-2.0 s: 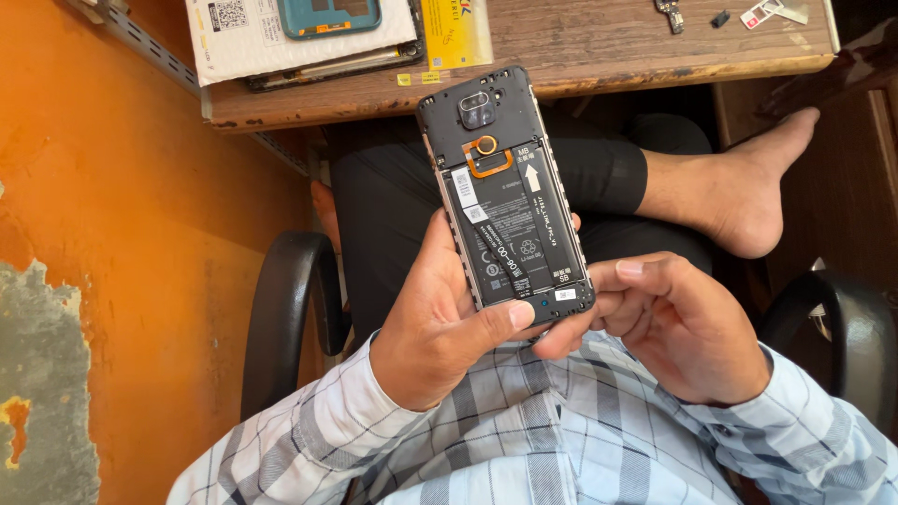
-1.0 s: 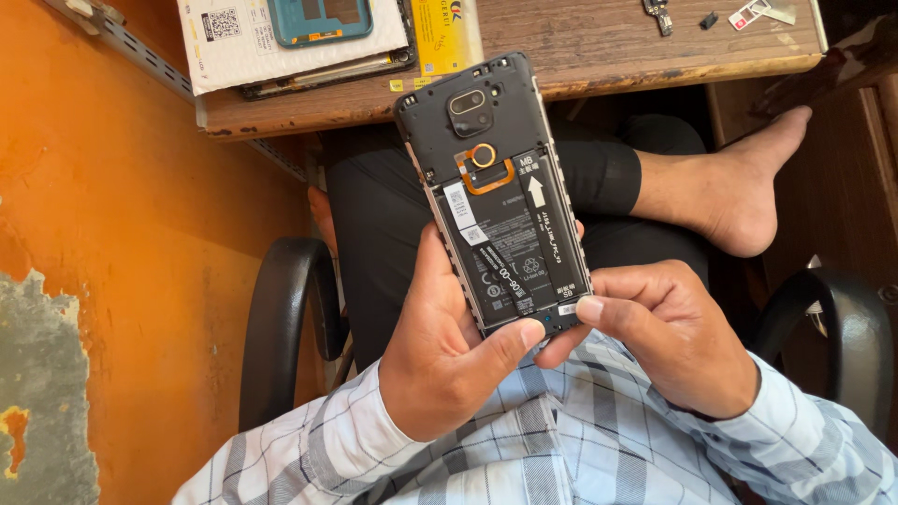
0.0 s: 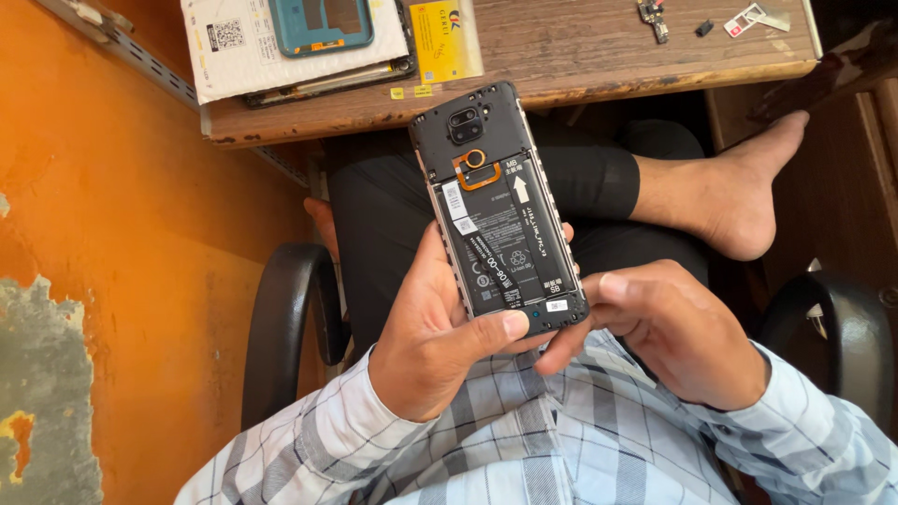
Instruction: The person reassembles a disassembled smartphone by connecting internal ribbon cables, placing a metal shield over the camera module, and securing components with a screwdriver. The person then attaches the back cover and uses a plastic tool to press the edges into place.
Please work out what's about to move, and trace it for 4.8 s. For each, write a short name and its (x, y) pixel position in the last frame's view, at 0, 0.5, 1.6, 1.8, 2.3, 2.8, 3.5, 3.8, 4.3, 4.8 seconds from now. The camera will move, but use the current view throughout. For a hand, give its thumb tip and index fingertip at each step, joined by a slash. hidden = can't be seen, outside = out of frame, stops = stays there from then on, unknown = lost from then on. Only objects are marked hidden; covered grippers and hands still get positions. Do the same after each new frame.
smartphone with exposed battery: (498, 213) (485, 205) (505, 4) (498, 16) (502, 7) (510, 8) (511, 4) (512, 2) (503, 1) outside
small black speaker cover plate: (544, 313) (538, 307) (544, 110) (531, 95) (536, 101) (539, 110) (551, 91) (547, 102) (632, 59) (588, 54)
left hand: (517, 318)/(503, 204) (516, 312)/(496, 194) (518, 64)/(509, 10) (505, 53)/(503, 27) (511, 54)/(511, 25) (517, 60)/(514, 23) (520, 80)/(515, 15) (505, 58)/(508, 24) (523, 83)/(510, 11) (533, 78)/(507, 8)
right hand: (617, 285)/(550, 321) (569, 323)/(575, 268) (583, 134)/(592, 106) (573, 119)/(575, 77) (570, 136)/(572, 86) (571, 141)/(574, 100) (588, 130)/(569, 75) (594, 138)/(569, 97) (661, 94)/(664, 45) (615, 89)/(605, 43)

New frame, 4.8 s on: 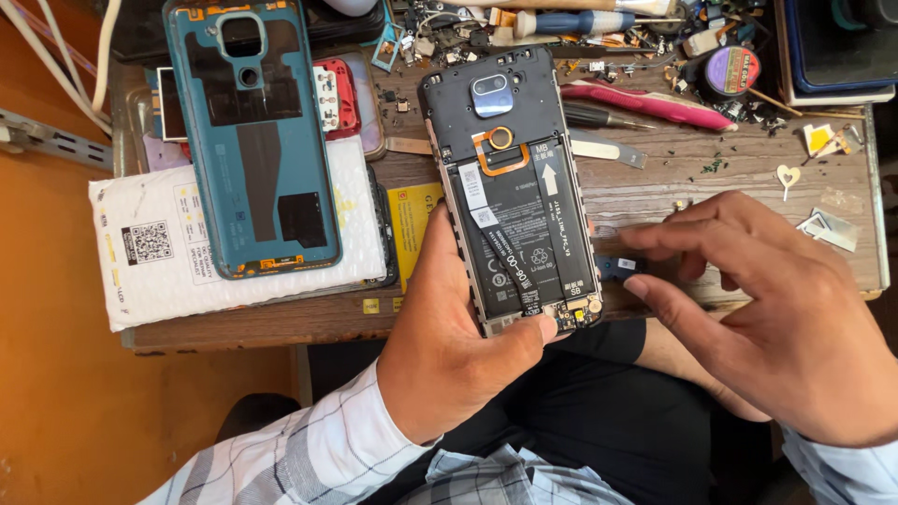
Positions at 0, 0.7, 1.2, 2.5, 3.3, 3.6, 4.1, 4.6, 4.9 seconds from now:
smartphone with exposed battery: (511, 196) (487, 203) (491, 202) (504, 195) (504, 196) (503, 197) (502, 198) (506, 203) (492, 206)
left hand: (546, 320)/(520, 196) (529, 321)/(505, 219) (531, 325)/(502, 224) (542, 305)/(498, 215) (541, 306)/(500, 205) (543, 307)/(500, 208) (543, 305)/(500, 206) (536, 309)/(503, 212) (530, 314)/(503, 213)
right hand: (641, 291)/(634, 234) (705, 175)/(720, 157) (665, 164)/(691, 165) (616, 315)/(582, 290) (605, 336)/(578, 306) (602, 339)/(584, 306) (607, 342)/(573, 300) (688, 237)/(697, 226) (656, 145)/(656, 104)

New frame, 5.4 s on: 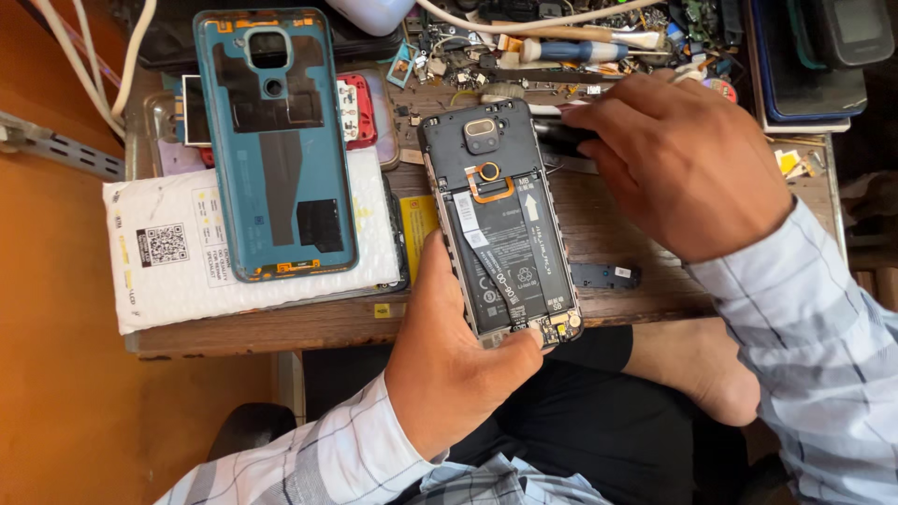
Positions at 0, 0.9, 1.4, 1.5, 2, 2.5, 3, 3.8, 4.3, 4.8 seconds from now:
black precision screwdriver: (558, 136) (720, 310) (700, 336) (700, 336) (686, 340) (674, 360) (662, 339) (662, 349) (665, 348) (656, 344)
right hand: (588, 149)/(574, 111) (673, 321)/(861, 301) (640, 338)/(841, 365) (641, 336)/(841, 364) (631, 336)/(832, 367) (610, 344)/(807, 377) (632, 362)/(772, 316) (629, 352)/(751, 334) (654, 368)/(724, 322) (719, 321)/(658, 297)

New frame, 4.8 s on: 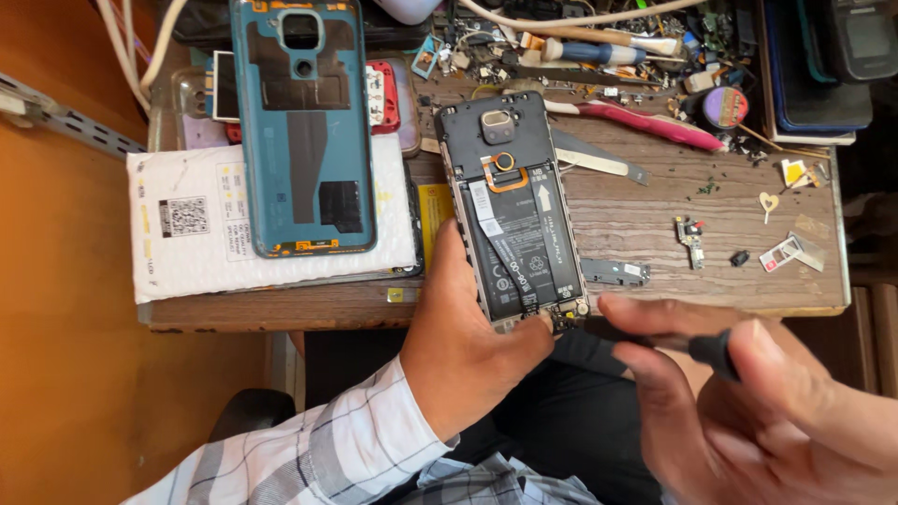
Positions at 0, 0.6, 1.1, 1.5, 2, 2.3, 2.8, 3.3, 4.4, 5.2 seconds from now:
smartphone with exposed battery: (511, 216) (508, 208) (514, 209) (524, 214) (520, 212) (511, 208) (486, 204) (458, 220) (502, 229) (508, 225)
small black speaker cover plate: (615, 272) (615, 272) (615, 272) (615, 272) (615, 272) (615, 272) (615, 272) (615, 272) (502, 355) (550, 351)
black precision screwdriver: (659, 339) (650, 340) (644, 340) (641, 340) (638, 338) (631, 334) (588, 215) (565, 212) (588, 206) (588, 206)
left hand: (543, 319)/(517, 230) (543, 317)/(517, 218) (552, 332)/(525, 229) (555, 352)/(526, 248) (548, 350)/(523, 241) (545, 339)/(520, 233) (525, 339)/(494, 201) (490, 356)/(450, 196) (441, 258)/(501, 229) (514, 347)/(510, 221)
right hand: (723, 318)/(662, 296) (813, 352)/(776, 372) (599, 347)/(587, 318) (587, 346)/(590, 328) (584, 343)/(583, 329) (590, 350)/(592, 300) (609, 236)/(594, 194) (599, 244)/(601, 215) (573, 394)/(536, 352) (637, 324)/(643, 268)

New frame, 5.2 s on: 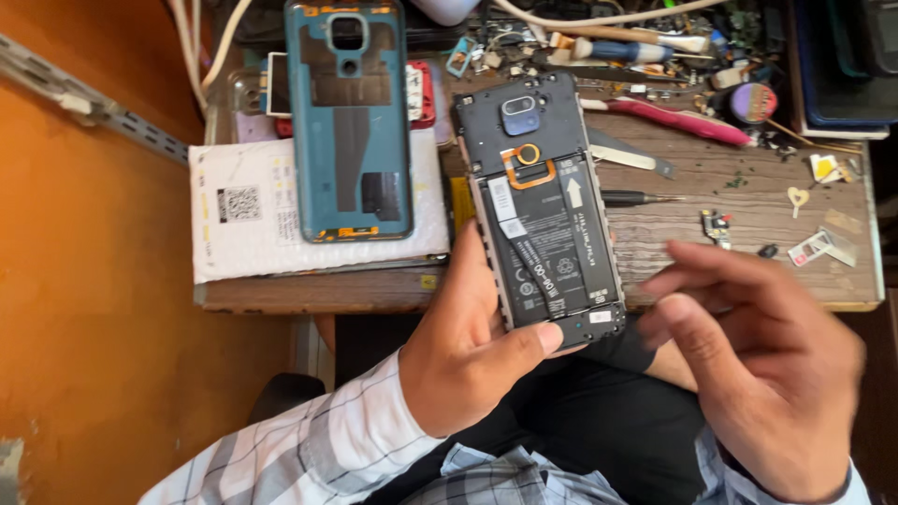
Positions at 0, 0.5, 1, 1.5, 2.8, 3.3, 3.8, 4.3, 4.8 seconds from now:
smartphone with exposed battery: (540, 213) (544, 233) (433, 267) (247, 274) hidden (617, 328) (663, 278) (667, 268) (678, 262)
teal phone back cover: (349, 119) (349, 119) (349, 119) (349, 119) (606, 390) (813, 443) outside (778, 273) (690, 257)
small black speaker cover plate: (586, 327) (595, 348) (485, 368) (324, 355) hidden (744, 442) (755, 386) hidden hidden
left hand: (547, 329)/(542, 211) (568, 352)/(554, 234) (451, 375)/(426, 255) (313, 363)/(254, 255) (798, 307)/(799, 338) (671, 351)/(625, 227) (629, 316)/(639, 248) (608, 297)/(691, 231) (563, 294)/(675, 225)
right hand: (667, 312)/(673, 258) (633, 343)/(614, 290) (538, 343)/(521, 295) (399, 153)/(442, 142) (656, 437)/(598, 412) outside/(743, 405) outside/(856, 320) (698, 356)/(789, 223) (650, 341)/(717, 215)

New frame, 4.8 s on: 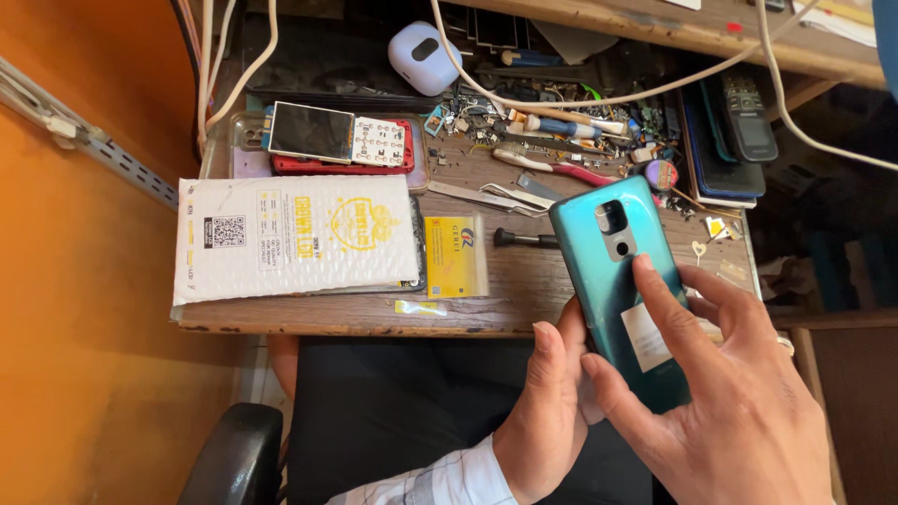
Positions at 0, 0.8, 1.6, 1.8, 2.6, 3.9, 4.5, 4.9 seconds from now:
smartphone with exposed battery: (617, 302) (633, 297) (631, 294) (633, 304) (676, 372) outside outside outside
teal phone back cover: (626, 295) (630, 291) (624, 293) (640, 303) (754, 434) outside outside outside
left hand: (526, 325)/(614, 273) (554, 323)/(630, 278) (603, 328)/(635, 302) (606, 336)/(638, 320) (656, 358)/(669, 319) outside outside outside
right hand: (598, 374)/(646, 265) (603, 372)/(660, 266) (619, 384)/(687, 261) (671, 337)/(681, 276) (709, 389)/(694, 336) outside outside outside

